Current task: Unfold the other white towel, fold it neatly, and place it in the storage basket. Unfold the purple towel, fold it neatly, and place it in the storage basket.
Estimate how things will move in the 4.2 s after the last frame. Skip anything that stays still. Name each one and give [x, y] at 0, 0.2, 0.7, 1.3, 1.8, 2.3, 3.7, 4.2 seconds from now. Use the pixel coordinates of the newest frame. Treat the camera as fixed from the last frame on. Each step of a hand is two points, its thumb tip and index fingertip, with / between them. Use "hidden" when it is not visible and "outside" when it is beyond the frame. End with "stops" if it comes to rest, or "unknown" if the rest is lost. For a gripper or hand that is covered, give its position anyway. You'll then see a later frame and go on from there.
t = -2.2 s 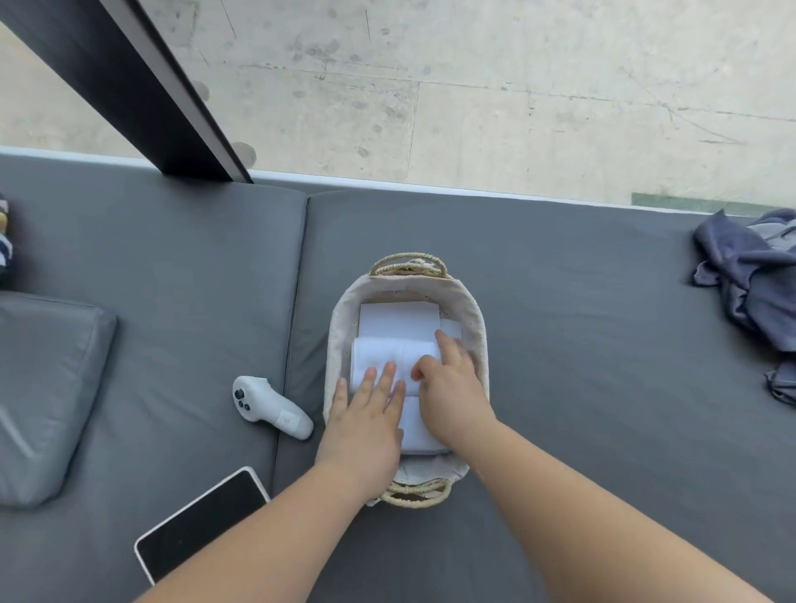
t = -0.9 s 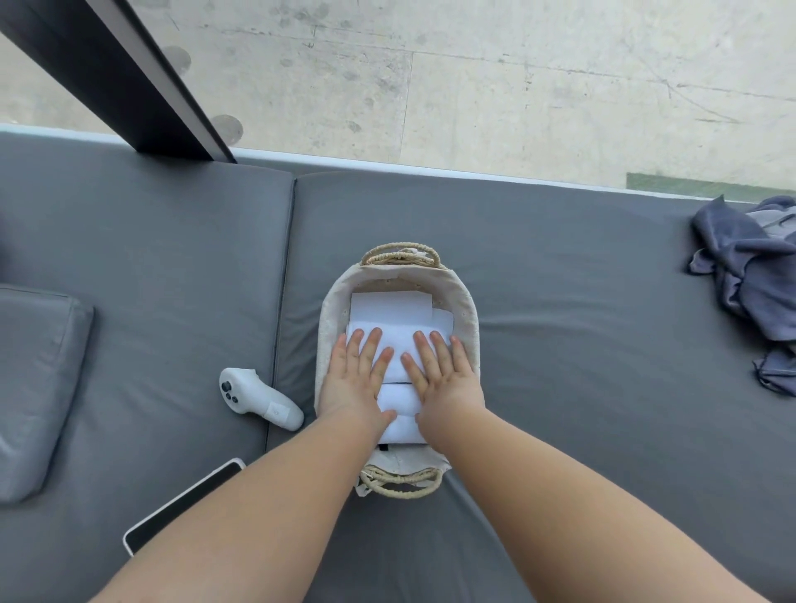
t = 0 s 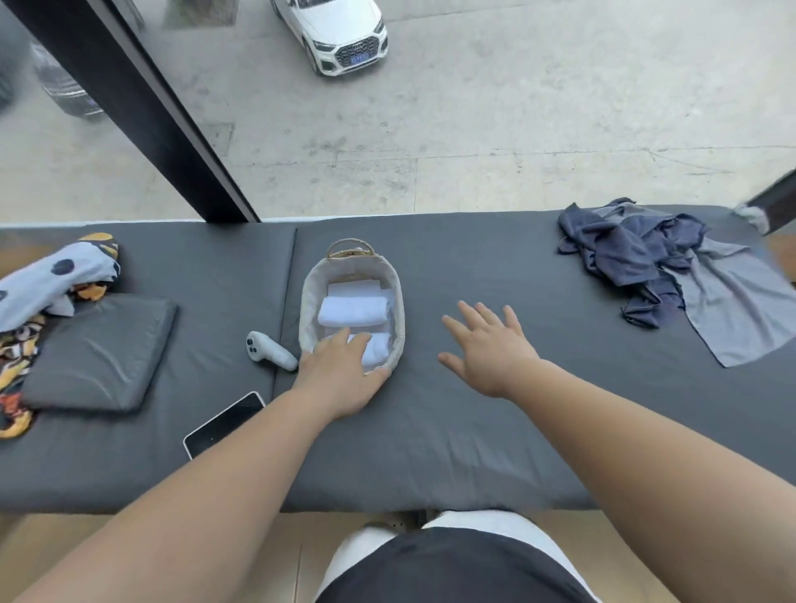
purple towel: [618, 245] [618, 245] [618, 245] [618, 245] [618, 245] [618, 245] outside outside
left hand: [385, 363]/[365, 332] [418, 382]/[394, 334] [644, 427]/[612, 367] outside/[766, 350] [794, 336]/[755, 310] [685, 301]/[654, 280] outside outside
right hand: [441, 351]/[446, 313] [481, 376]/[493, 333] [733, 438]/[739, 392] outside outside [754, 319]/[737, 309] outside outside

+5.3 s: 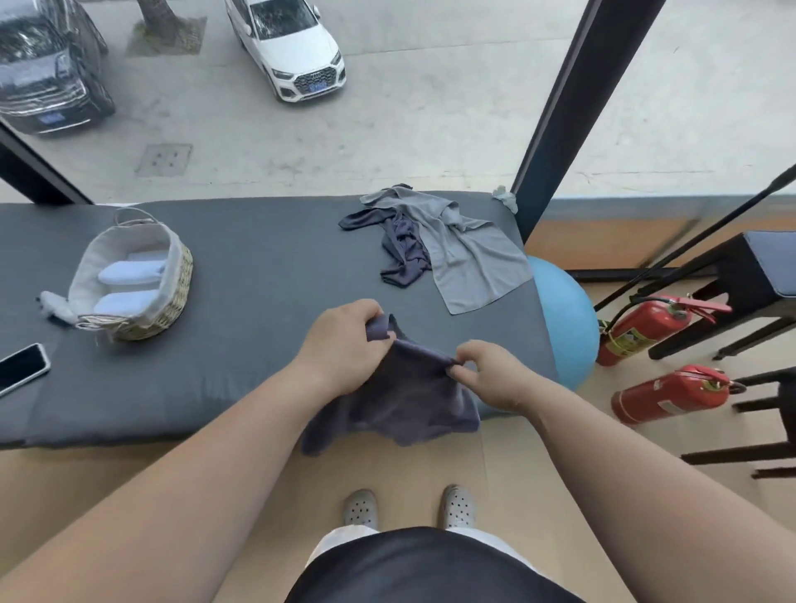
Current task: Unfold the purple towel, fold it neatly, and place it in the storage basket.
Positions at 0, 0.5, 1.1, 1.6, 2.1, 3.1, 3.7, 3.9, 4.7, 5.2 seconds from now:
purple towel: [400, 395] [327, 369] [393, 368] [392, 411] [369, 347] [361, 314] [370, 319] [372, 318] [389, 338] [387, 344]
left hand: [391, 330]/[372, 333] [266, 275]/[261, 293] [267, 336]/[274, 342] [275, 351]/[275, 358] [290, 302]/[291, 308] [401, 360]/[396, 353] [400, 381]/[397, 372] [395, 377]/[396, 373] [424, 399]/[410, 392] [460, 338]/[444, 305]
right hand: [450, 370]/[460, 377] [396, 433]/[396, 430] [468, 325]/[480, 339] [450, 347]/[462, 354] [425, 294]/[435, 304] [462, 298]/[465, 297] [460, 327]/[468, 315] [478, 346]/[479, 339] [501, 373]/[506, 361] [495, 291]/[493, 286]

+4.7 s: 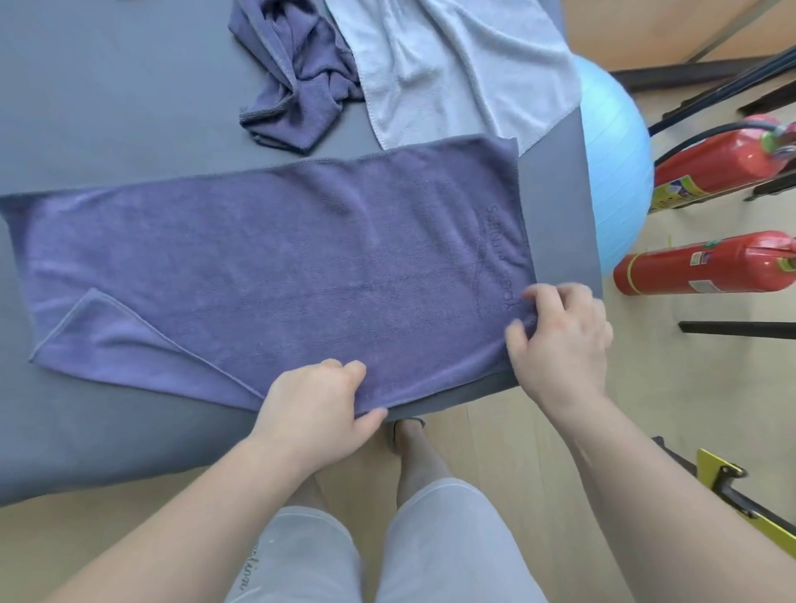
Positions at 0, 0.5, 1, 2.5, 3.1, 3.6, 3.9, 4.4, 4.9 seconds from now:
purple towel: [292, 280] [301, 276] [277, 275] [230, 263] [217, 277] [203, 272] [237, 269] [326, 273] [359, 268]
left hand: [378, 403]/[348, 394] [441, 267]/[403, 190] [403, 249]/[368, 178] [88, 435]/[55, 457] [63, 430]/[43, 446] [27, 426]/[6, 444] [134, 413]/[112, 423] [333, 379]/[328, 379] [345, 384]/[351, 375]
right hand: [520, 325]/[529, 299] [515, 147]/[509, 134] [403, 224]/[435, 167] [59, 310]/[48, 243] [1, 299]/[27, 229] outside outside/[8, 164] [293, 188]/[297, 160] [353, 206]/[331, 155]

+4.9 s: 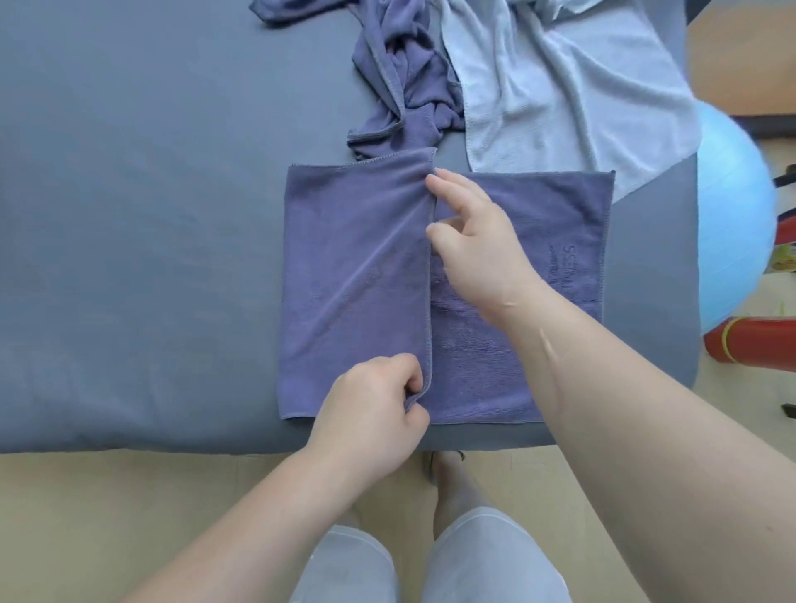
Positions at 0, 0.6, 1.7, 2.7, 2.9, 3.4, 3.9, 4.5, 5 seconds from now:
purple towel: [435, 292] [445, 293] [333, 281] [272, 287] [266, 289] [250, 277] [291, 287] [303, 289] [307, 287]
left hand: [403, 405]/[411, 397] [483, 389]/[460, 395] [211, 384]/[185, 402] [320, 397]/[302, 390] [314, 400]/[303, 389] [282, 393]/[290, 397] [379, 399]/[378, 395] [408, 384]/[407, 387] [335, 386]/[306, 325]
right hand: [440, 232]/[426, 181] [465, 258]/[486, 214] [167, 249]/[206, 208] [306, 241]/[318, 213] [285, 239]/[293, 209] [265, 186]/[270, 158] [378, 240]/[381, 200] [402, 216]/[406, 188] [399, 341]/[408, 308]

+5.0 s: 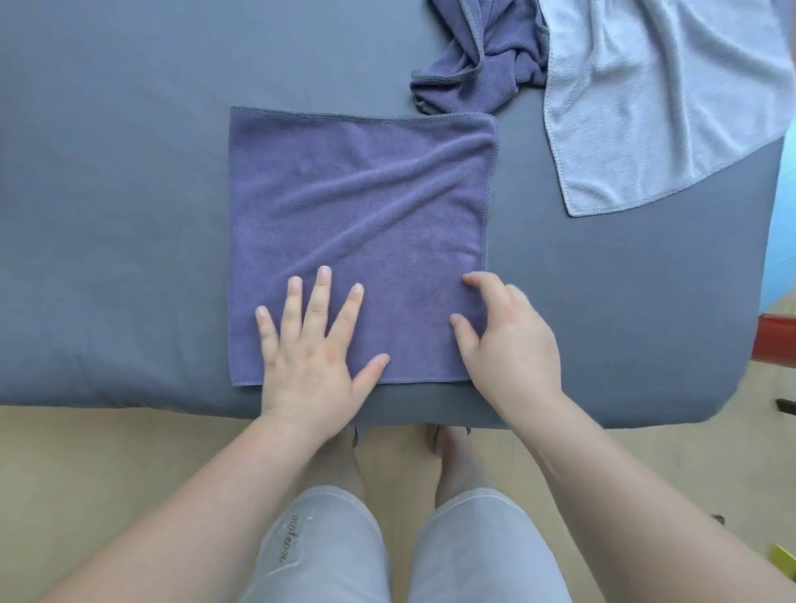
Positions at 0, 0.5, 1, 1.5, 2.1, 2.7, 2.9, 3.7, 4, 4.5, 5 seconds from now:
purple towel: [359, 249] [376, 274] [396, 302] [393, 311] [393, 304] [394, 227] [393, 259] [394, 287] [392, 291] stops
left hand: [383, 356]/[353, 291] [399, 431]/[364, 334] [373, 300]/[352, 241] [326, 177]/[312, 177] [316, 176]/[310, 173] [287, 77]/[286, 77] [274, 158]/[283, 151] [277, 345]/[290, 346] [268, 354]/[280, 357] [318, 298]/[311, 258] [371, 315]/[311, 240]
right hand: [457, 314]/[468, 280] [477, 369]/[472, 329] [455, 317]/[475, 262] [457, 197]/[464, 180] [439, 187]/[455, 163] [472, 98]/[478, 87] [501, 177]/[489, 164] [512, 338]/[495, 337] [522, 345]/[504, 345] [402, 293]/[411, 253] [388, 301]/[413, 229]

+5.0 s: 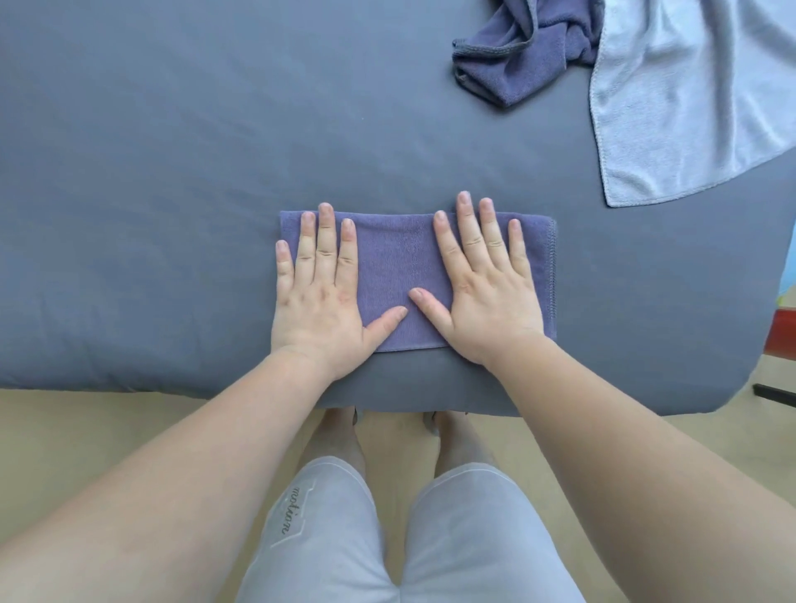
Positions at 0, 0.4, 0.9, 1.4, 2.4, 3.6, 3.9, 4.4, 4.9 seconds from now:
purple towel: [414, 280] [414, 280] [414, 280] [414, 280] [464, 261] [497, 281] [497, 281] [477, 310] [474, 309]
left hand: [401, 303]/[338, 221] [410, 318]/[337, 218] [391, 315]/[326, 217] [330, 303]/[300, 241] [519, 324]/[531, 237] [542, 330]/[485, 227] [496, 327]/[448, 235] [460, 325]/[406, 243] [456, 314]/[447, 231]
right hand: [417, 288]/[446, 214] [452, 269]/[508, 199] [456, 283]/[493, 222] [369, 296]/[418, 229] [547, 243]/[513, 265] [511, 305]/[513, 236] [499, 307]/[505, 228] [498, 373]/[515, 328] [493, 319]/[503, 249]

